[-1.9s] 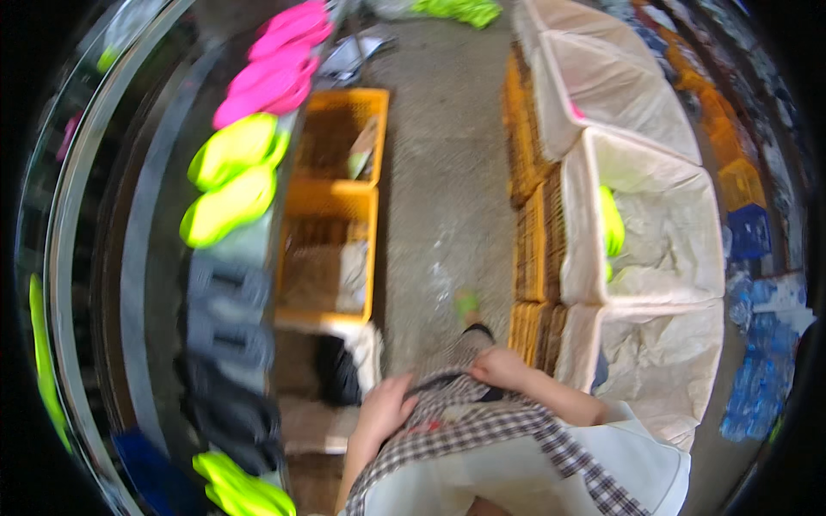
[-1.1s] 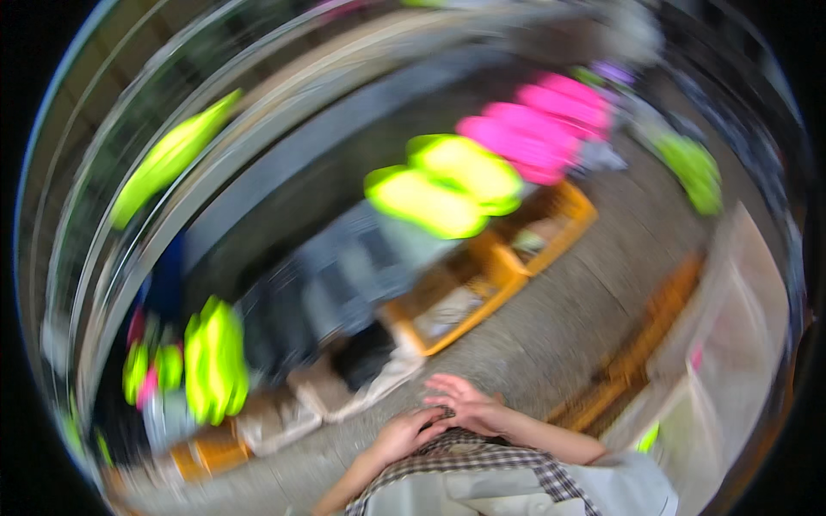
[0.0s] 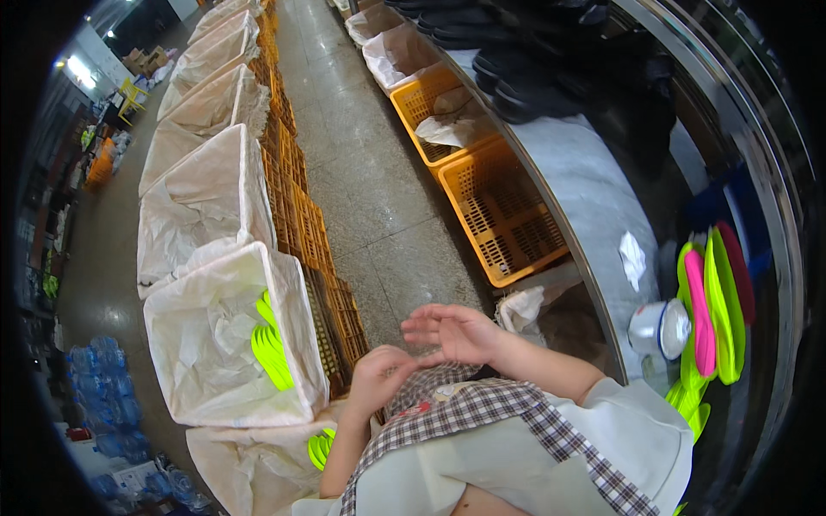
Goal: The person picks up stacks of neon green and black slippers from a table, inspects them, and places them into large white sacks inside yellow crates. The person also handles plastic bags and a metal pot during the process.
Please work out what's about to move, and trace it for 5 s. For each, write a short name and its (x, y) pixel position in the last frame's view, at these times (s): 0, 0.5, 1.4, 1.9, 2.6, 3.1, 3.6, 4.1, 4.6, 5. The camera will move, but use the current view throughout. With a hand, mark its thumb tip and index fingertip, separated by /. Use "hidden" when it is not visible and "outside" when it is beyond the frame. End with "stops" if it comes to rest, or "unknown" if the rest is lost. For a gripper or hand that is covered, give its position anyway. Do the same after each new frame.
left hand: (412, 369)/(409, 365) (297, 187)/(291, 178) (276, 49)/(281, 51) (284, 2)/(285, 3) outside outside outside outside outside outside
right hand: (435, 310)/(416, 316) (328, 148)/(330, 154) (303, 27)/(304, 26) (313, 1)/(314, 2) outside outside outside outside outside outside

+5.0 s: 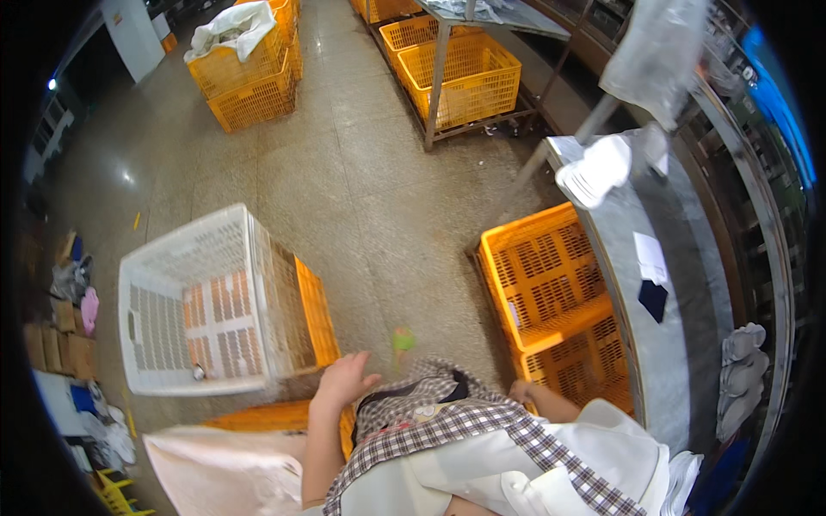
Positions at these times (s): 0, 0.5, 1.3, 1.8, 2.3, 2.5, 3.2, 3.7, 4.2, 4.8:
translucent plastic bag: hidden (416, 55) (433, 86) (435, 84) (406, 45) (364, 29) (414, 86) (464, 320) outside hidden
left hand: (377, 377)/(366, 354) (321, 192)/(316, 190) (353, 121)/(350, 127) (347, 115)/(346, 120) (328, 91)/(324, 90) (339, 66)/(340, 56) (387, 121)/(395, 128) (465, 353)/(454, 354) outside outside
right hand: (513, 391)/(510, 391) (412, 143)/(413, 145) (443, 107)/(448, 108) (461, 88)/(465, 89) (432, 60)/(426, 67) (380, 62)/(375, 68) (400, 202)/(402, 183) (439, 325)/(442, 336) outside outside

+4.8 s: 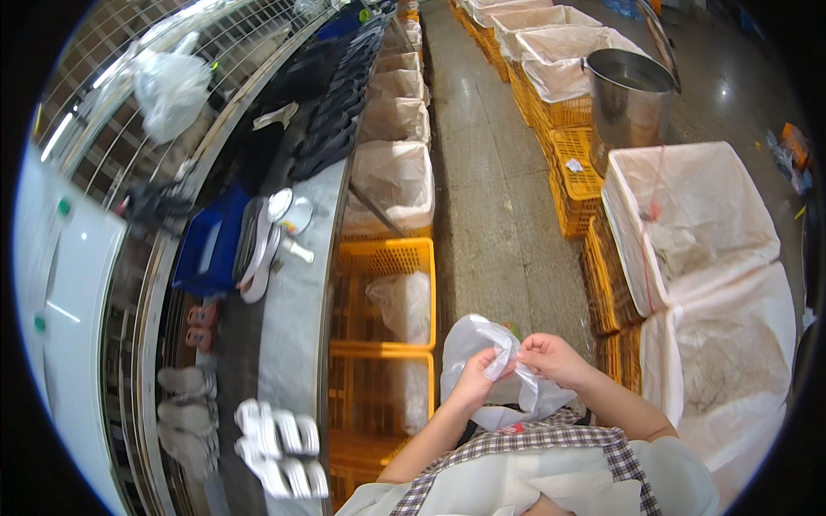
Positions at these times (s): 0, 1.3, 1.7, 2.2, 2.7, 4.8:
translucent plastic bag: (497, 372) (443, 44) (456, 30) (442, 11) (439, 5) (410, 2)
left hand: (511, 362)/(514, 353) (448, 38)/(450, 39) (426, 27)/(426, 27) (426, 24)/(417, 21) (426, 9)/(427, 8) (414, 1)/(411, 3)
right hand: (521, 353)/(520, 359) (454, 37)/(454, 38) (495, 30)/(490, 29) (449, 4)/(450, 6) (451, 1)/(451, 1) outside/(382, 0)

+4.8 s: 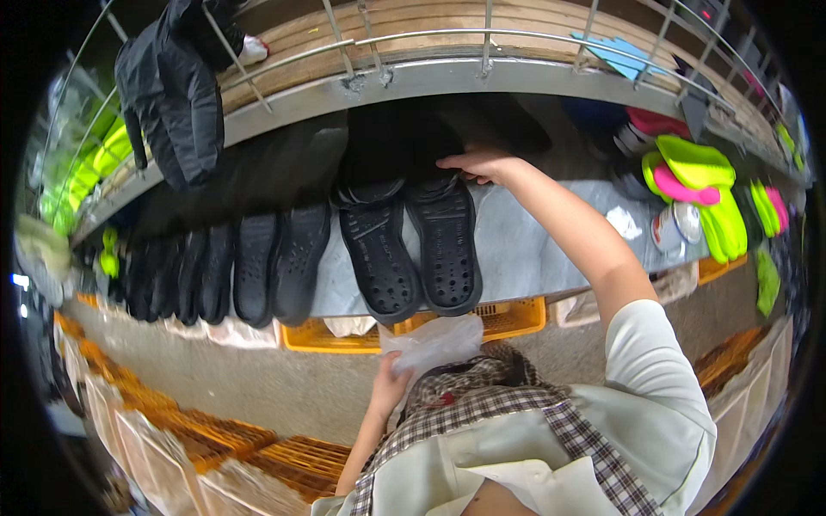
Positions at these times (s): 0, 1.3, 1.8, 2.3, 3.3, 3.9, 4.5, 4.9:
translucent plastic bag: (432, 346) (489, 448) (489, 469) (507, 494) (519, 452) (511, 455) (526, 478) (523, 480)
stack of black slipper soles: (445, 139) (483, 326) (454, 383) (427, 475) (429, 462) (433, 449) (456, 497) outside
stack of black slipper soles: (445, 245) (445, 245) (445, 245) (445, 245) (445, 245) (430, 229) (425, 406) (428, 473)
left hand: (410, 370)/(399, 354) (461, 476)/(468, 472) (473, 483)/(443, 484) (475, 473)/(416, 465) (466, 462)/(426, 452) (454, 455)/(429, 449) (466, 486)/(450, 458) (451, 508)/(436, 488)
right hand: (438, 164)/(452, 169) (578, 333)/(536, 350) (562, 366)/(511, 380) (539, 435)/(486, 448) (483, 320)/(464, 305) (442, 177)/(439, 177) (527, 378)/(514, 329) (540, 459)/(518, 463)

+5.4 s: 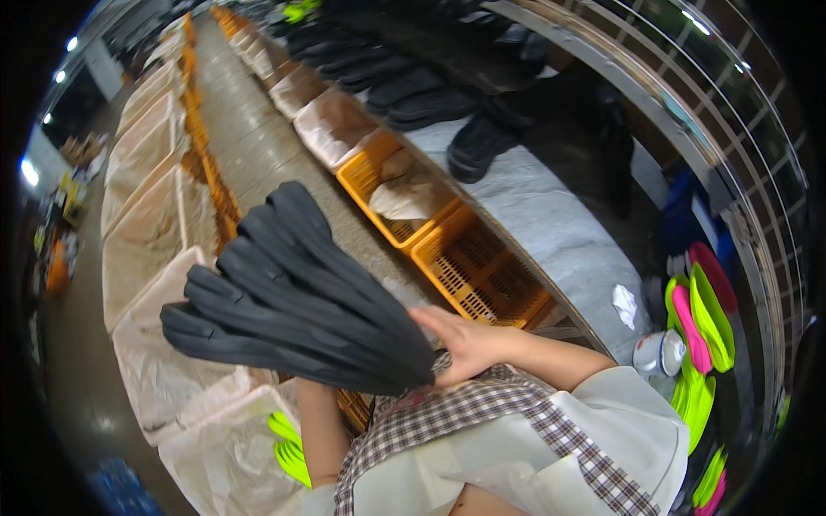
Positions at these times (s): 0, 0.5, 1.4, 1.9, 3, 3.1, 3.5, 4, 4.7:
translucent plastic bag: (379, 363) (373, 363) (328, 321) (249, 276) (194, 107) (192, 98) (195, 85) (192, 68) (174, 37)
stack of black slipper soles: (284, 322) (296, 291) (298, 215) (249, 155) (183, 89) (181, 83) (184, 71) (184, 56) (191, 34)
stack of black slipper soles: (329, 271) (345, 240) (333, 159) (278, 112) (199, 64) (197, 60) (197, 53) (194, 44) (197, 24)
left hand: (300, 316)/(316, 291) (327, 316)/(313, 286) (312, 323)/(289, 310) (240, 247)/(233, 232) (186, 94)/(194, 84) (184, 87)/(191, 77) (195, 71)/(198, 70) (196, 60)/(194, 59) (169, 40)/(165, 39)
right hand: (434, 387)/(407, 310) (407, 344)/(405, 285) (373, 227)/(349, 239) (297, 169)/(281, 179) (216, 77)/(211, 64) (212, 71)/(207, 59) (211, 56)/(207, 45) (203, 43)/(204, 37) (203, 28)/(199, 33)

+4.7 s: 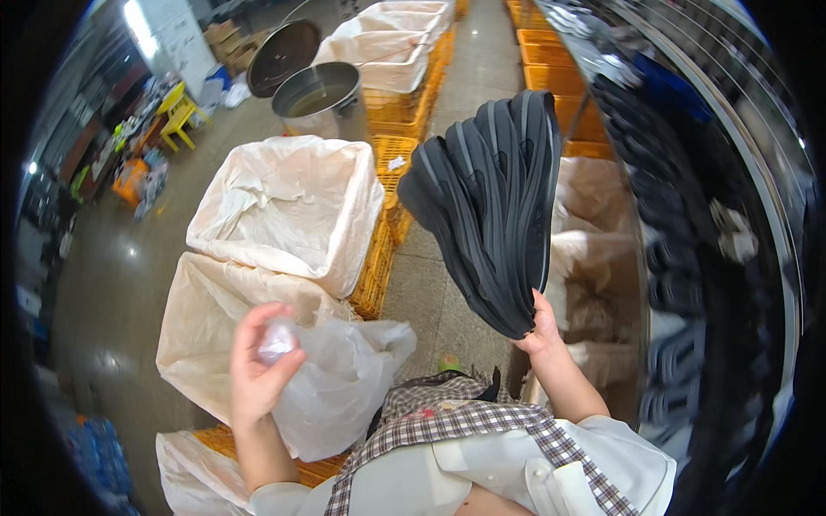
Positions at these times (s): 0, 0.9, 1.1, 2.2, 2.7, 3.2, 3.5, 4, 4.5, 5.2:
translucent plastic bag: (336, 381) (333, 204) (351, 194) (391, 229) (422, 287) (427, 312) (473, 331) (496, 427) (448, 510) outside
stack of black slipper soles: (465, 226) (322, 93) (322, 103) (325, 67) (333, 60) (346, 206) (441, 316) (483, 454) (454, 502) outside
stack of black slipper soles: (523, 200) (329, 78) (325, 88) (324, 51) (328, 49) (331, 215) (431, 333) (468, 459) (424, 492) outside
left hand: (301, 358)/(274, 306) (283, 231)/(247, 218) (317, 224)/(274, 214) (381, 284)/(352, 285) (400, 350)/(391, 354) (420, 361)/(392, 385) (448, 365)/(418, 396) (530, 490)/outside outside unknown
right hand: (529, 286)/(500, 282) (347, 75)/(340, 67) (340, 81)/(329, 79) (346, 43)/(333, 45) (356, 37)/(347, 28) (353, 149)/(335, 159) (413, 294)/(405, 305) (476, 442)/(464, 459) (381, 460)/(373, 458) outside

